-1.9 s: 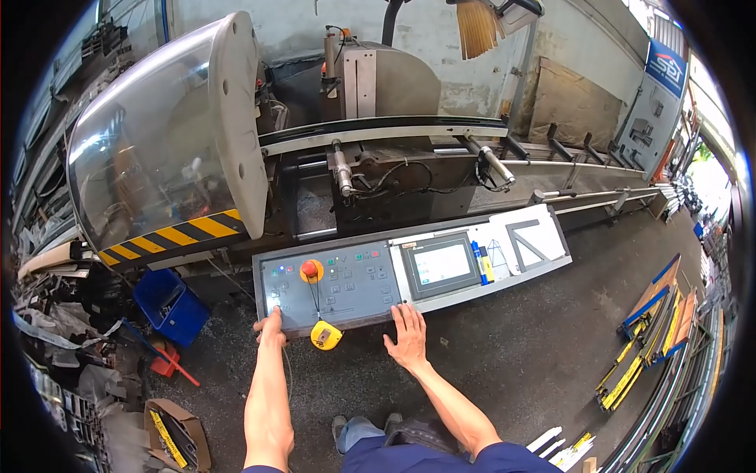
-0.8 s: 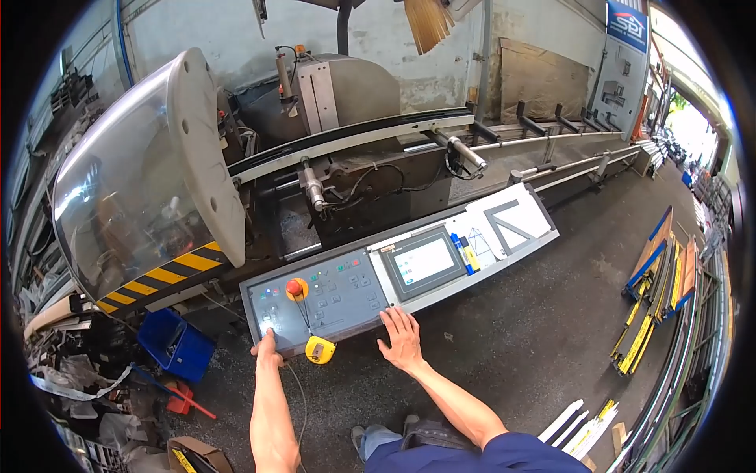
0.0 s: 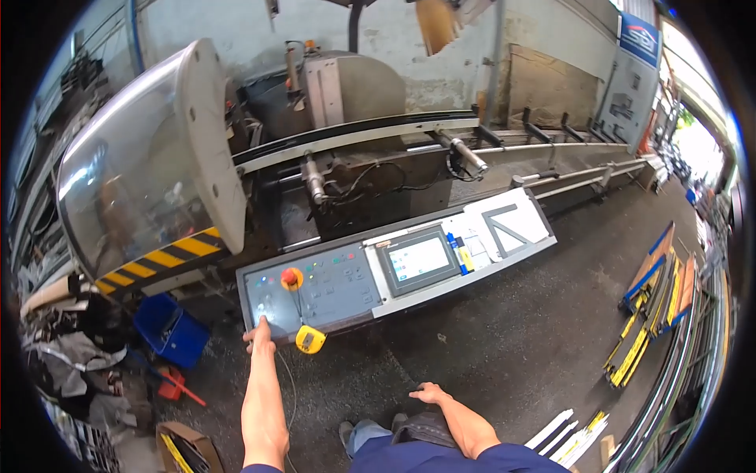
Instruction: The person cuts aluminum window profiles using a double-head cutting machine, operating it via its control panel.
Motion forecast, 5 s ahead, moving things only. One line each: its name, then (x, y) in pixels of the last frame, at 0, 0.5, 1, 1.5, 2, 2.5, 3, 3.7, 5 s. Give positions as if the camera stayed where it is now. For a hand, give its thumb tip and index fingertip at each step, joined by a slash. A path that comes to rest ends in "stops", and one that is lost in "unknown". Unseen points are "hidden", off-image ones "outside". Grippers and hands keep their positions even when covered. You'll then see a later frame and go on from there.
right hand: (411, 394)/(420, 387) (373, 369)/(375, 360) (333, 331)/(312, 305) (389, 417)/(392, 407) (370, 401)/(371, 390) (382, 399)/(379, 390) (387, 390)/(382, 385) (386, 387)/(382, 384) (388, 391)/(381, 377)

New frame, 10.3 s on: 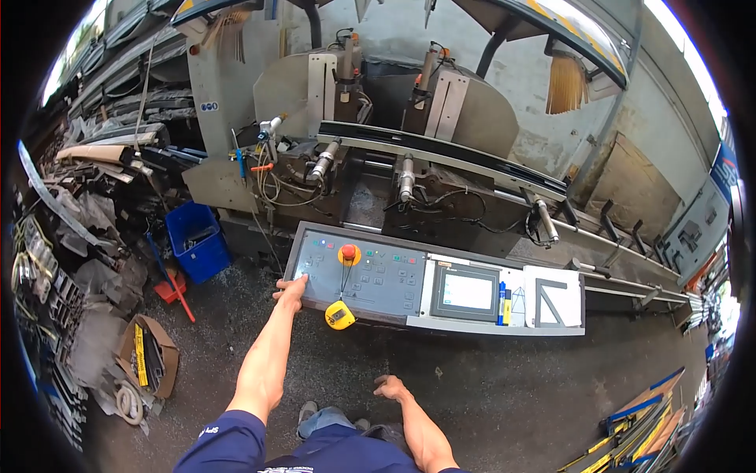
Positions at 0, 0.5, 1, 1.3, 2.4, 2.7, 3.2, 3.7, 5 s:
right hand: (374, 391)/(374, 381) (375, 388)/(375, 378) (325, 306)/(313, 311) (322, 287)/(296, 299) (325, 299)/(293, 293) (326, 299)/(294, 293) (326, 293)/(292, 296) (325, 303)/(295, 290) (320, 294)/(292, 294)

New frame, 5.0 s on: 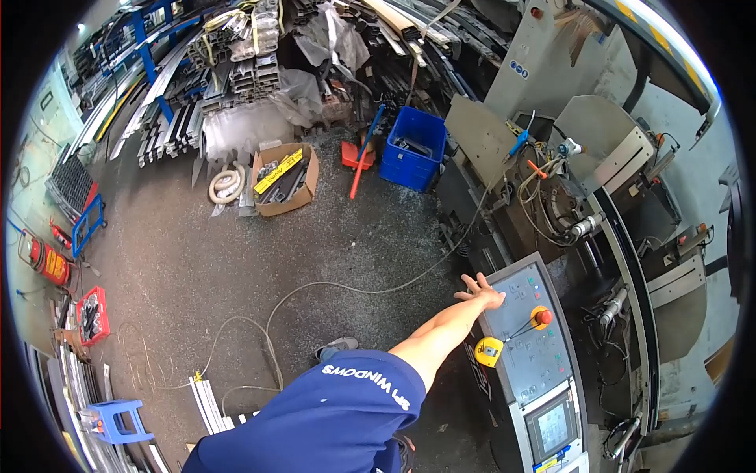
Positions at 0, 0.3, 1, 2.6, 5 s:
white profile with black strip: (639, 296) (639, 296) (639, 296) (639, 296) (589, 212)
left hand: (505, 294)/(476, 272) (505, 296)/(477, 273) (504, 297)/(473, 272) (496, 274)/(490, 276) (326, 449)/(339, 444)
right hand: (481, 309)/(463, 284) (482, 312)/(462, 283) (452, 363)/(462, 363) outside (592, 335)/(572, 313)

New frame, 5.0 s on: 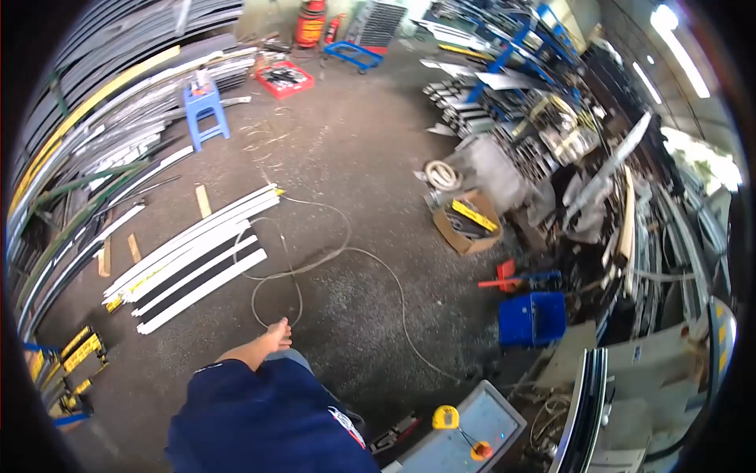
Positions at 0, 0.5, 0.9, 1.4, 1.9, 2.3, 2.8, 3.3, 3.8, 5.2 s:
white profile with black strip: (582, 426) (443, 255) (301, 208) (214, 208) (137, 216) (135, 223) (138, 235) (125, 236) stops
white channel profile with mitered ends: (195, 234) (195, 234) (195, 234) (195, 234) (195, 234) (195, 234) (195, 234) (195, 234) (195, 234) (144, 282)
left hand: (281, 316)/(286, 328) (211, 269)/(214, 276) (162, 362)/(167, 371) (223, 398)/(233, 398) (107, 349)/(112, 350) (155, 319)/(154, 322) (169, 292)/(169, 294) (164, 288)/(165, 292) (162, 283)/(165, 287) (162, 280)/(167, 284)
right hand: (514, 471)/(512, 456) (428, 309)/(423, 302) (368, 202)/(362, 209) (256, 178)/(256, 190) (150, 191)/(151, 204) (138, 210)/(139, 218) (147, 215)/(147, 218) (171, 255)/(165, 252) (185, 275)/(184, 271) (171, 263)/(166, 254)

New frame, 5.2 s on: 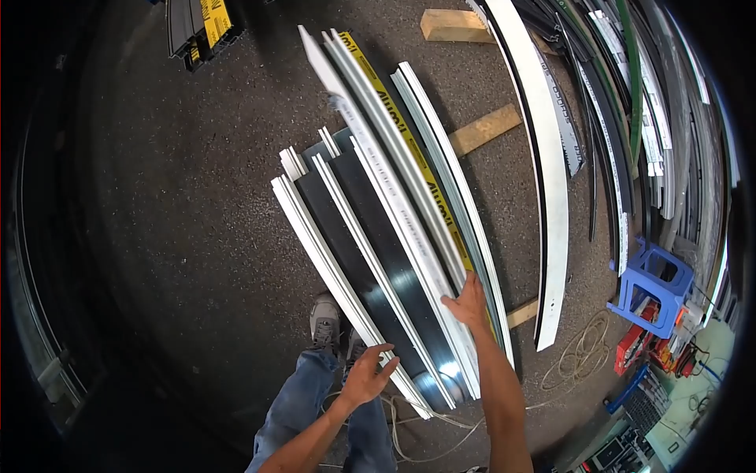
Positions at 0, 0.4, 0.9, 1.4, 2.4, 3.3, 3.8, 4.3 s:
white channel profile with mitered ends: (408, 195) (358, 237) (363, 245) (396, 249) stops
profile with yellow Alumil film: (432, 189) (432, 189) (432, 189) (432, 189) (440, 218) (464, 215) (465, 181) hidden
narrow white profile: (469, 207) (469, 207) (469, 207) (474, 223) (522, 220) stops
left hand: (398, 360)/(390, 346) (394, 358)/(387, 345) (402, 358)/(395, 346) (402, 356)/(396, 345) (415, 355)/(407, 345) (410, 353)/(402, 341) (385, 362)/(380, 349) outside/(239, 469)
right hand: (445, 298)/(468, 274) (414, 332)/(434, 304) (398, 330)/(420, 310) (467, 284)/(488, 274) (451, 257)/(470, 252) (469, 270)/(487, 253) (489, 299)/(515, 278) unknown

